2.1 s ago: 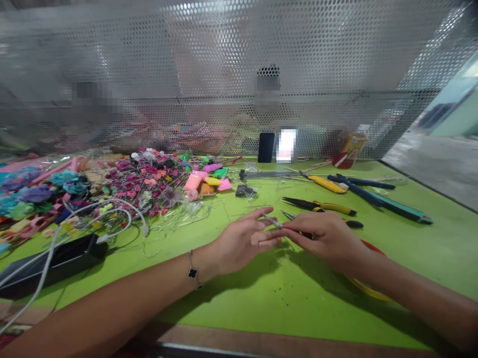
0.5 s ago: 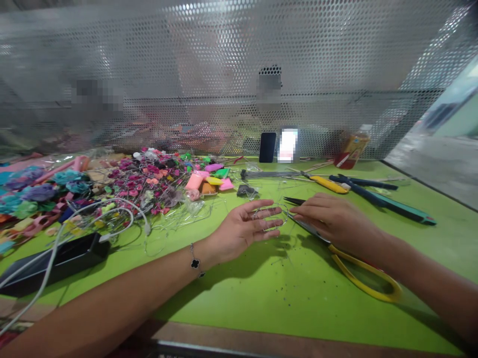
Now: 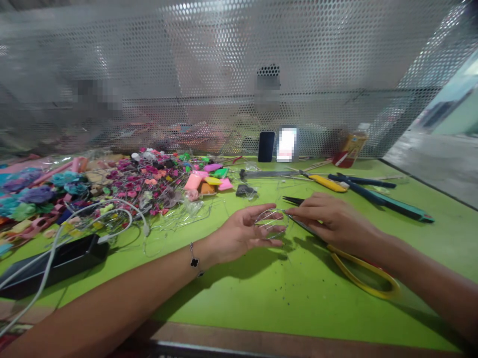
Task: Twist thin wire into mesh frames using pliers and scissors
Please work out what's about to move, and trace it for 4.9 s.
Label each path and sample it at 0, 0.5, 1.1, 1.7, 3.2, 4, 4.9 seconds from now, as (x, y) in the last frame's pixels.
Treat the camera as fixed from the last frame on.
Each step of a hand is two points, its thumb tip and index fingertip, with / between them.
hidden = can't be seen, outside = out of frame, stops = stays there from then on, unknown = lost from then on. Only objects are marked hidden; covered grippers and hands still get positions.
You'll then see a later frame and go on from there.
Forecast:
thin wire mesh frame: (271, 224) (266, 236) (269, 232) (253, 222) (240, 211) (240, 210) (260, 224)
scissors with red and yellow handles: (332, 248) (332, 248) (332, 248) (332, 248) hidden (299, 215) hidden
left hand: (274, 232)/(276, 206) (280, 230)/(275, 220) (287, 235)/(281, 232) (264, 213)/(261, 214) (245, 195)/(242, 195) (244, 196)/(242, 196) (274, 218)/(270, 219)
right hand: (299, 217)/(283, 217) (294, 225)/(277, 226) (294, 226)/(279, 228) (320, 218)/(328, 217) unknown

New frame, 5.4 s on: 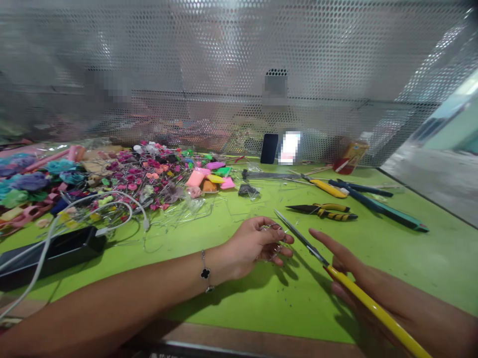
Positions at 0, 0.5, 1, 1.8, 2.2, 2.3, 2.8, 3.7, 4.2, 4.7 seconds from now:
thin wire mesh frame: (273, 240) (269, 236) (269, 232) (274, 232) (271, 227) (270, 226) (270, 228) (273, 235) (270, 234) (282, 241)
scissors with red and yellow handles: hidden (333, 237) (326, 229) stops
left hand: (290, 231)/(279, 230) (283, 228)/(274, 226) (291, 228)/(274, 225) (293, 233)/(276, 228) (288, 226)/(271, 222) (287, 225)/(270, 222) (287, 227)/(269, 223) (291, 234)/(274, 230) (289, 233)/(273, 228) (284, 247)/(283, 244)

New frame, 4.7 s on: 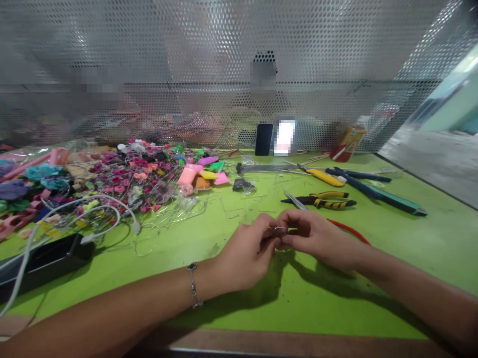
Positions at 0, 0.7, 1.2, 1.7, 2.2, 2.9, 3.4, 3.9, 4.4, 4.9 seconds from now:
thin wire mesh frame: (278, 237) (273, 236) (273, 233) (269, 227) (264, 222) (267, 222) (267, 225) (269, 226) (262, 227) (257, 225)
left hand: (279, 243)/(279, 240) (281, 238)/(277, 236) (290, 235)/(276, 233) (286, 229)/(270, 227) (279, 224)/(268, 225) (269, 226)/(268, 226) (278, 230)/(265, 229) (288, 230)/(267, 226) (277, 224)/(266, 222) (269, 220)/(264, 220)
right hand: (278, 242)/(279, 240) (280, 243)/(283, 239) (283, 229)/(286, 244) (278, 225)/(277, 224) (278, 222)/(274, 220) (276, 218)/(271, 221) (277, 222)/(274, 227) (279, 228)/(276, 231) (297, 206)/(291, 208) (329, 208)/(311, 193)

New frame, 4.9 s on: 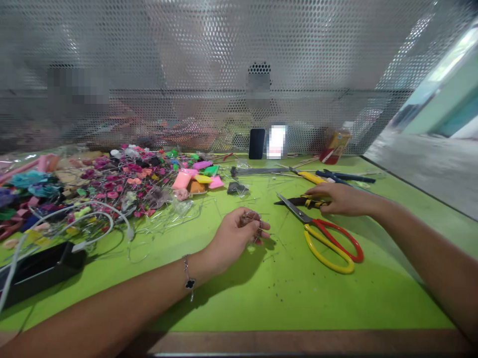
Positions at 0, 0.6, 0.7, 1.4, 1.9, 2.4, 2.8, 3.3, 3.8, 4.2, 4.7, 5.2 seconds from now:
thin wire mesh frame: (252, 227) (253, 228) (252, 229) (252, 221) (253, 221) (256, 237) (257, 241) (253, 228) (249, 220) (250, 221) (252, 226) (254, 229)
black and yellow needle-nose pliers: (308, 202) (313, 187) (302, 195) (291, 202) (294, 205) (301, 215) (294, 220) (293, 214) (294, 212) (295, 211) (294, 214) (296, 218)
left hand: (264, 222)/(259, 222) (260, 217)/(258, 214) (260, 218)/(256, 213) (264, 218)/(257, 216) (260, 222)/(262, 217) (273, 233)/(265, 223) (273, 238)/(266, 225) (269, 230)/(260, 217) (262, 227)/(256, 214) (259, 226)/(257, 216) (266, 230)/(261, 220) (265, 241)/(263, 225)
right hand: (321, 208)/(304, 195) (327, 191)/(313, 183) (318, 194)/(302, 184) (310, 195)/(298, 190) (312, 198)/(304, 202) (311, 216)/(304, 219) (301, 222)/(288, 223) (305, 218)/(289, 217) (308, 214)/(294, 212) (310, 212)/(296, 209) (310, 215)/(296, 215) (310, 219)/(295, 219)

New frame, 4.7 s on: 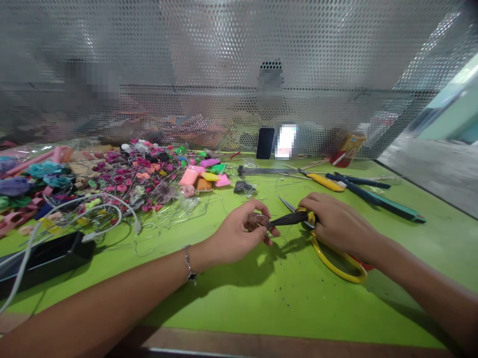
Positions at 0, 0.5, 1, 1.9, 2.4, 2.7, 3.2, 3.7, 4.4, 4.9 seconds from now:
thin wire mesh frame: (259, 226) (261, 229) (272, 263) (258, 221) (250, 211) (246, 208) (257, 223) (257, 214) (260, 218) (261, 220)
black and yellow needle-nose pliers: (302, 216) (304, 220) (301, 237) (311, 198) (305, 206) (302, 209) (304, 207) (302, 212) (308, 219) (309, 224)
left hand: (273, 231)/(268, 220) (272, 242)/(271, 226) (292, 267)/(288, 248) (271, 217)/(265, 203) (262, 206)/(249, 204) (259, 204)/(246, 204) (271, 223)/(260, 210) (273, 220)/(262, 206) (274, 224)/(262, 210) (277, 227)/(263, 211)
right hand: (318, 218)/(304, 218) (318, 222)/(302, 221) (299, 235)/(285, 241) (321, 207)/(305, 200) (317, 213)/(303, 207) (311, 213)/(300, 209) (311, 213)/(300, 208) (310, 218)/(296, 214) (318, 227)/(307, 227) (316, 232)/(311, 233)

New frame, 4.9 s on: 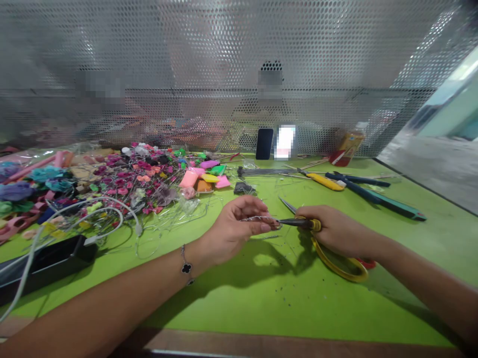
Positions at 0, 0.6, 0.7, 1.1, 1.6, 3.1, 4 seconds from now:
thin wire mesh frame: (261, 221) (254, 220) (254, 218) (270, 246) (232, 207) (246, 247) (246, 247)
black and yellow needle-nose pliers: (308, 224) (311, 204) (315, 199) (323, 204) stops
long straight thin wire: hidden hidden hidden hidden hidden (269, 170) (279, 166)
left hand: (276, 228)/(263, 211) (262, 208)/(256, 207) (259, 206)/(256, 202) (278, 244)/(275, 226) (241, 198)/(232, 197) (238, 239)/(236, 242) (247, 212)/(247, 215)
right hand: (316, 232)/(311, 233) (324, 211)/(307, 205) (328, 208)/(314, 202) (331, 209)/(326, 202) (280, 232)/(275, 234) (267, 176)/(266, 171) (278, 169)/(280, 174)

